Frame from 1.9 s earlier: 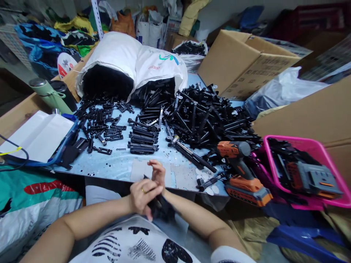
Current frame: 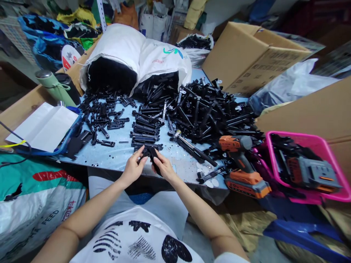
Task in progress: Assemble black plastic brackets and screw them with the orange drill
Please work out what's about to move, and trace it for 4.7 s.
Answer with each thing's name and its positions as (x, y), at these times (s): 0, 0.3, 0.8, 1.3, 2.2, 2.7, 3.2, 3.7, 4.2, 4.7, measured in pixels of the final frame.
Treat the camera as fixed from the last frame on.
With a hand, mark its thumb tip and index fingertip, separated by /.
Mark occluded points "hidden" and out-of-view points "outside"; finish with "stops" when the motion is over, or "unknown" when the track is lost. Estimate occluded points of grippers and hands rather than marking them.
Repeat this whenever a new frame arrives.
long black plastic bracket housing: (155, 161) (157, 158) (150, 161) (150, 160) (142, 160) (141, 160) (141, 162) (148, 160) stops
short black plastic link: (137, 146) (147, 153) (141, 166) hidden hidden hidden hidden (141, 166) stops
black plastic bracket arm: hidden hidden hidden (149, 106) (164, 168) (165, 165) (163, 167) (167, 169) stops
right hand: (154, 158)/(152, 147) (155, 163)/(153, 150) (150, 135)/(148, 128) (151, 117)/(148, 114) (162, 170)/(164, 167) (163, 167)/(164, 165) (164, 167)/(164, 165) (166, 162)/(165, 159) (159, 116)/(158, 117) (157, 118)/(158, 118)

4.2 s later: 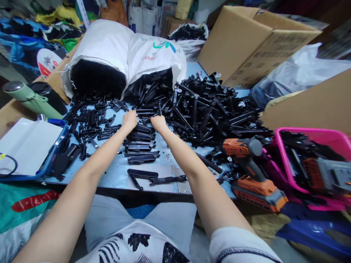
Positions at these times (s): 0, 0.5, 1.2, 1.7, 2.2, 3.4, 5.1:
orange cordless drill: (253, 170) (253, 170) (253, 170) (253, 170) (253, 170) (253, 170) (181, 127)
long black plastic bracket housing: (143, 174) (143, 174) (143, 174) (143, 176) (140, 173) outside hidden
black plastic bracket arm: (168, 180) (168, 180) (168, 180) (164, 180) (166, 179) outside hidden
left hand: (136, 118)/(136, 115) (123, 167)/(127, 164) (127, 177)/(130, 172) (128, 176)/(132, 171) (152, 187)/(152, 174) outside/(158, 250) (165, 151)/(156, 136)
right hand: (153, 121)/(153, 122) (151, 123)/(152, 123) (156, 149)/(159, 150) (156, 176)/(156, 179) (155, 177)/(154, 178) (162, 245)/(154, 231) (162, 128)/(162, 126)

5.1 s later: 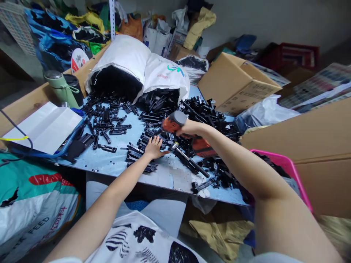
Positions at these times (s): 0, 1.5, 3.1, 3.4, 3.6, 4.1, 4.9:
orange cordless drill: (188, 134) (163, 138) hidden (191, 138) (190, 141) (190, 151) (184, 157)
left hand: (169, 152)/(161, 139) (161, 166)/(155, 151) (150, 174)/(150, 157) (149, 170)/(149, 154) stops
right hand: (173, 132)/(172, 131) (152, 144)/(153, 142) unknown

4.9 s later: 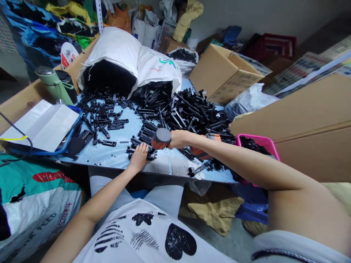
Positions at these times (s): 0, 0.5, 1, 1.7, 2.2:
orange cordless drill: (182, 143) (186, 154) (242, 158) (231, 161) hidden
right hand: (171, 149)/(171, 147) (174, 160)/(172, 155) (231, 147)/(232, 147) (225, 151)/(227, 151) unknown

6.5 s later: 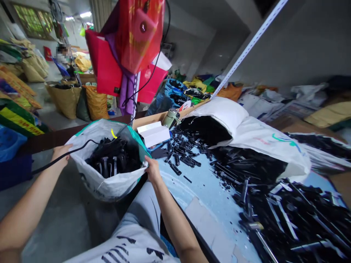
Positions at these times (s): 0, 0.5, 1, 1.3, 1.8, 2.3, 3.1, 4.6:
green and white woven sack: (109, 161) (107, 161) (117, 161) stops
right hand: (145, 156)/(146, 163) (150, 158)/(148, 168) (177, 189)/(176, 197) (206, 220)/(204, 231) (218, 236)/(216, 245) (216, 235)/(213, 244) (216, 233)/(212, 244) (222, 184)/(223, 186)

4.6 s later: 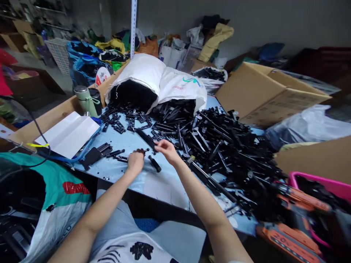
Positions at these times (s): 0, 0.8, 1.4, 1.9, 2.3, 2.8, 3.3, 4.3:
long black plastic bracket housing: (146, 140) (160, 169) (163, 182) (170, 188) (180, 184) (179, 181) (167, 184) (153, 182)
short black plastic link: (140, 152) (136, 171) (155, 172) (162, 165) (173, 177) (175, 176) hidden hidden
black plastic bracket arm: hidden hidden hidden hidden hidden hidden (174, 146) (174, 194)
left hand: (144, 157)/(143, 154) (140, 173)/(138, 166) (156, 176)/(156, 165) (164, 168)/(168, 160) (171, 181)/(175, 173) (171, 180)/(175, 169) (160, 184)/(168, 176) (168, 199)/(167, 182)
right hand: (156, 150)/(159, 150) (166, 174)/(164, 168) (165, 174)/(161, 162) (169, 187)/(163, 173) (174, 182)/(172, 167) (175, 184)/(175, 168) (176, 150)/(172, 145) (173, 197)/(175, 193)

